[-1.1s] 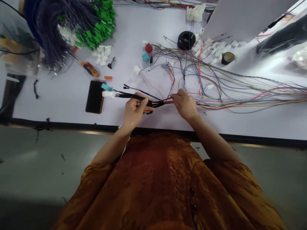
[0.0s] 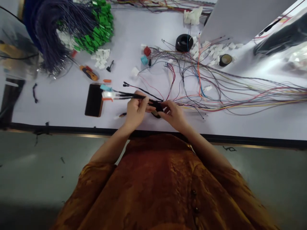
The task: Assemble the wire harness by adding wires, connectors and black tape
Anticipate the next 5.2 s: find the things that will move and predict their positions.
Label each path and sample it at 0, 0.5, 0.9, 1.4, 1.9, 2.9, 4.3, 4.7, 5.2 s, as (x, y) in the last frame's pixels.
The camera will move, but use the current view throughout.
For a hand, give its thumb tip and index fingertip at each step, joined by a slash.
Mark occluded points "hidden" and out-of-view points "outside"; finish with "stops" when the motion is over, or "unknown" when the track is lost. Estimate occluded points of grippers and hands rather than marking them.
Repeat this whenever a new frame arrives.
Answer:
black tape roll with tan core: (157, 111) (167, 106) (151, 97) (166, 107) (153, 103) hidden (153, 101) (154, 105) (166, 109)
multicolored wire harness with black taped branches: (173, 103) (174, 106) (171, 106) (175, 107) (176, 109) (177, 109) (179, 110) stops
left hand: (150, 96)/(146, 99) (154, 104)/(153, 105) (155, 101)/(154, 102) (151, 95)/(148, 97) (159, 117)/(163, 116) (163, 106)/(164, 108) unknown
right hand: (157, 113)/(160, 107) (168, 97)/(162, 98) (152, 118)/(149, 113) (162, 109)/(169, 93) (154, 102)/(159, 96) (162, 118)/(162, 106) (160, 118)/(159, 112) (156, 101)/(156, 97) (167, 112)/(163, 100)

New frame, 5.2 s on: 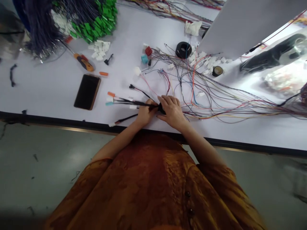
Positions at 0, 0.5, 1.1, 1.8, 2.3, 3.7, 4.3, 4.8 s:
black tape roll with tan core: (162, 109) (160, 96) (158, 82) stops
multicolored wire harness with black taped branches: (174, 112) (170, 112) (163, 109) (169, 106) (170, 105) (174, 112) (171, 112) (175, 111)
black smartphone: (87, 91) (87, 91) (87, 91) (86, 88) (59, 80) (58, 84) stops
left hand: (157, 108)/(157, 107) (157, 108)/(156, 109) (157, 109)/(154, 105) (95, 99)/(73, 86) (73, 86)/(49, 72) (140, 100)/(139, 97) (147, 105)/(142, 109) (150, 106)/(148, 104)
right hand: (162, 112)/(160, 99) (156, 120)/(155, 122) (152, 80)/(155, 74) (161, 113)/(159, 107) (158, 111)/(156, 107) (202, 121)/(204, 115) (205, 121)/(205, 121) (207, 117)/(206, 114)

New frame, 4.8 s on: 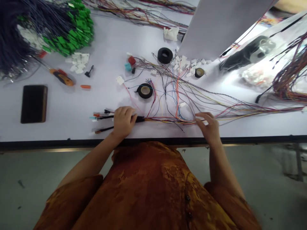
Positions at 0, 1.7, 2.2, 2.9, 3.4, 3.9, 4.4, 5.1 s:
multicolored wire harness with black taped branches: (159, 120) hidden hidden (153, 123) stops
small white connector with thin wire: hidden hidden hidden hidden (152, 117) (126, 126) (114, 134) (120, 132)

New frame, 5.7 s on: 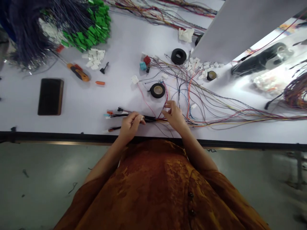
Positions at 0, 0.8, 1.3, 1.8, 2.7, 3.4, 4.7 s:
black tape roll with tan core: (158, 91) (164, 74) stops
multicolored wire harness with black taped branches: (168, 119) (168, 120) (169, 119) (174, 121) (172, 121) (162, 118) (161, 117)
small white connector with thin wire: (143, 119) hidden hidden (154, 124) hidden (126, 100) (126, 95)
left hand: (141, 115)/(144, 120) (152, 121)/(152, 123) (152, 123)/(153, 125) (155, 126)/(156, 127) (156, 125)/(155, 126) (125, 91)/(132, 94) (123, 82)/(129, 81)
right hand: (162, 111)/(164, 104) (151, 79)/(151, 72) (195, 119)/(198, 105) (197, 124)/(196, 121) (177, 118)/(174, 117) (148, 100)/(145, 103) (154, 97)/(150, 98)

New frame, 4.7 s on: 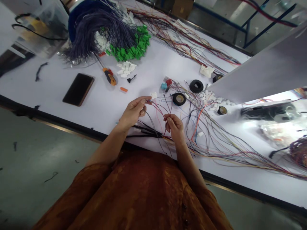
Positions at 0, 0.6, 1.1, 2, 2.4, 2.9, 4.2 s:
left hand: (147, 98)/(151, 98) (162, 109)/(159, 112) (154, 108)/(152, 112) (154, 102)/(153, 106) (148, 102)/(145, 103) (163, 113)/(162, 115) (146, 108)/(146, 111)
right hand: (168, 117)/(164, 116) (163, 120)/(160, 118) (165, 119)/(163, 119) (161, 121)/(161, 118) (167, 116)/(166, 120) (166, 115)/(164, 120) (149, 115)/(149, 111)

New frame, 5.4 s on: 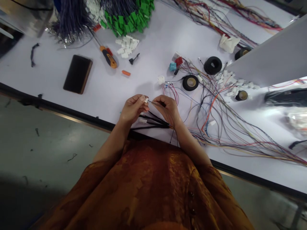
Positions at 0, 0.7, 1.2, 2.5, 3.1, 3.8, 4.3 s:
multicolored wire harness with black taped branches: (181, 130) (181, 130) (182, 130) (181, 130) (183, 129) (182, 131) (188, 132)
small white connector with thin wire: (146, 100) (147, 99) (149, 101) (152, 107) (153, 106) (152, 105) (144, 102)
left hand: (147, 95)/(147, 99) (147, 93)/(148, 99) (148, 98)/(148, 102) (153, 103)/(151, 105) (153, 103)/(151, 105) (153, 103)/(150, 106) (147, 101)/(143, 102)
right hand: (152, 102)/(154, 107) (150, 105)/(151, 108) (153, 103)/(153, 106) (153, 106)/(153, 110) (155, 107)/(155, 110) (153, 106)/(153, 109) (176, 103)/(164, 105)

